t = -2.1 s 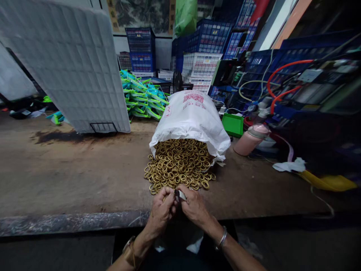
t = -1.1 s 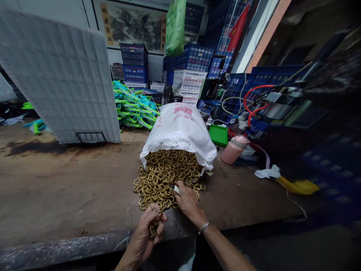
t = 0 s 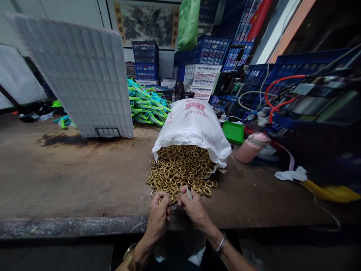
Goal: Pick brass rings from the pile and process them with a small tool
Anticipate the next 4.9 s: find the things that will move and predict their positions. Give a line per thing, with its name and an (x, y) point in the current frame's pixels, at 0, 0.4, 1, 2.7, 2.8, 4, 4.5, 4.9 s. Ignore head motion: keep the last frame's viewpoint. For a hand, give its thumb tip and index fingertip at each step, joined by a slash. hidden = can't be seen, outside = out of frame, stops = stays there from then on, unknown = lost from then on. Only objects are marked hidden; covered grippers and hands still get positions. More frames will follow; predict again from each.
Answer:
small white-handled knife: (189, 193) (186, 196) (185, 197) (184, 181) (188, 188) (187, 223) (184, 217) (188, 196)
handful of brass rings: (161, 202) (163, 205) (172, 209) hidden hidden hidden hidden hidden
handful of brass rings: hidden hidden hidden hidden hidden (175, 227) (180, 234) (170, 230)
left hand: (169, 193)/(168, 199) (174, 198)/(174, 204) (173, 201)/(174, 208) (177, 240)/(177, 246) (179, 244)/(178, 258) (175, 226)/(174, 233) (179, 236)/(178, 245) (171, 223)/(172, 223)
right hand: (179, 192)/(181, 194) (175, 196)/(177, 199) (177, 195)/(178, 202) (183, 181)/(181, 179) (184, 187)/(182, 186) (181, 220)/(181, 228) (192, 224)/(184, 219) (192, 197)/(188, 190)

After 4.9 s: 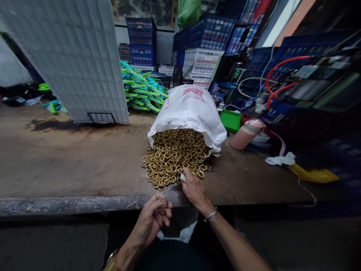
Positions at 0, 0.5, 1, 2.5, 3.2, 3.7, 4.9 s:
small white-handled knife: (182, 177) (186, 176) (180, 210) (176, 201) (182, 180) (182, 173) (183, 185)
handful of brass rings: (164, 205) (156, 202) (172, 201) (168, 201) (165, 214) (163, 203) (172, 191)
left hand: (164, 198)/(165, 199) (160, 189)/(162, 193) (174, 198)/(170, 205) (169, 196)/(168, 203) (170, 197)/(174, 205) (168, 190)/(168, 195) (172, 188)/(172, 196)
right hand: (185, 178)/(182, 172) (186, 178)/(182, 176) (182, 209)/(174, 206) (177, 203)/(173, 206) (185, 182)/(181, 177) (184, 174)/(181, 174) (176, 182)/(176, 189)

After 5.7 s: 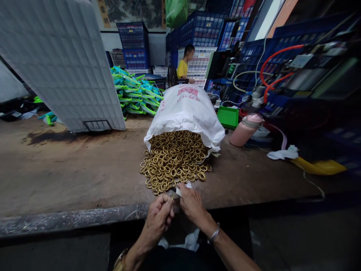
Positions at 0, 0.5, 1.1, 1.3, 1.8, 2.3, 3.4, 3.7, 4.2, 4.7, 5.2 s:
small white-handled knife: (178, 191) (180, 171) (185, 178) (185, 185) (182, 188) (179, 192) (173, 203) (172, 203) (179, 183) (176, 183) (181, 191)
handful of brass rings: (171, 202) (164, 218) (160, 200) (170, 198) (172, 201) (166, 201) (164, 201) (161, 200) (163, 218) (159, 220) (164, 199)
left hand: (173, 200)/(172, 208) (169, 201)/(171, 202) (171, 194)/(171, 193) (174, 199)/(177, 191) (174, 202)/(175, 202) (169, 196)/(169, 200) (167, 198)/(166, 204) (167, 199)/(166, 207) (166, 203)/(170, 214) (162, 203)/(165, 205) (171, 193)/(172, 200)
right hand: (184, 196)/(178, 191) (182, 173)/(182, 171) (182, 178)/(183, 183) (178, 189)/(179, 192) (173, 194)/(177, 198) (169, 192)/(172, 201) (177, 204)/(170, 202) (177, 206)/(170, 201) (180, 185)/(178, 184) (179, 184)/(178, 184) (178, 191)/(178, 193)

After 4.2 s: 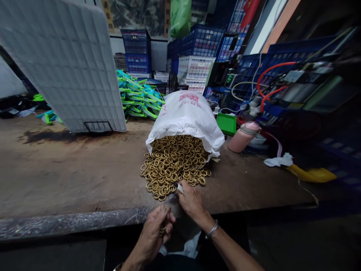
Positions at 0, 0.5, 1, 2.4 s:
small white-handled knife: (179, 187) (177, 187) (182, 195) (185, 195)
handful of brass rings: (165, 223) (161, 225) (165, 204) (169, 207)
left hand: (168, 207)/(172, 219) (164, 207)/(167, 209) (173, 197)/(173, 204) (175, 200)/(174, 207)
right hand: (181, 189)/(179, 189) (180, 189)/(178, 188) (179, 196)/(178, 198) (174, 197)/(176, 205)

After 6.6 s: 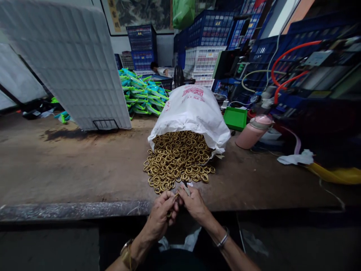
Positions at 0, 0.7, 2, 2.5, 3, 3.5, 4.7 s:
small white-handled knife: (186, 190) (185, 187) (188, 187) (184, 191) (186, 190) (177, 197) (173, 198)
handful of brass rings: (171, 205) (178, 212) (166, 204) (164, 201) (168, 200) (164, 200) (160, 199)
left hand: (175, 196)/(176, 202) (179, 203)/(178, 209) (169, 190)/(170, 189) (174, 196)/(174, 199) (172, 195)/(171, 202) (171, 195)/(170, 201) (167, 196)/(166, 203)
right hand: (179, 186)/(180, 198) (191, 191)/(186, 187) (176, 186)/(179, 190) (175, 188)/(178, 194) (178, 188)/(178, 194) (182, 203)/(174, 199) (180, 201)/(174, 197)

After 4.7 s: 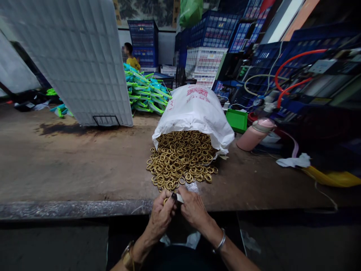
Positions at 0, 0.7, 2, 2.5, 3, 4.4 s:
small white-handled knife: (178, 197) (172, 167) (182, 182) (190, 179) (192, 179) (177, 164)
handful of brass rings: (167, 199) (164, 215) (161, 188) (178, 185) (177, 188) (165, 200)
left hand: (174, 195)/(173, 203) (168, 198)/(172, 199) (169, 183)/(168, 191) (180, 180)/(178, 187) (179, 183)/(178, 190) (169, 182)/(169, 189)
right hand: (185, 201)/(178, 197) (175, 169)/(175, 168) (174, 178)/(175, 185) (181, 178)/(183, 182) (182, 179)/(183, 184) (182, 167)/(180, 166)

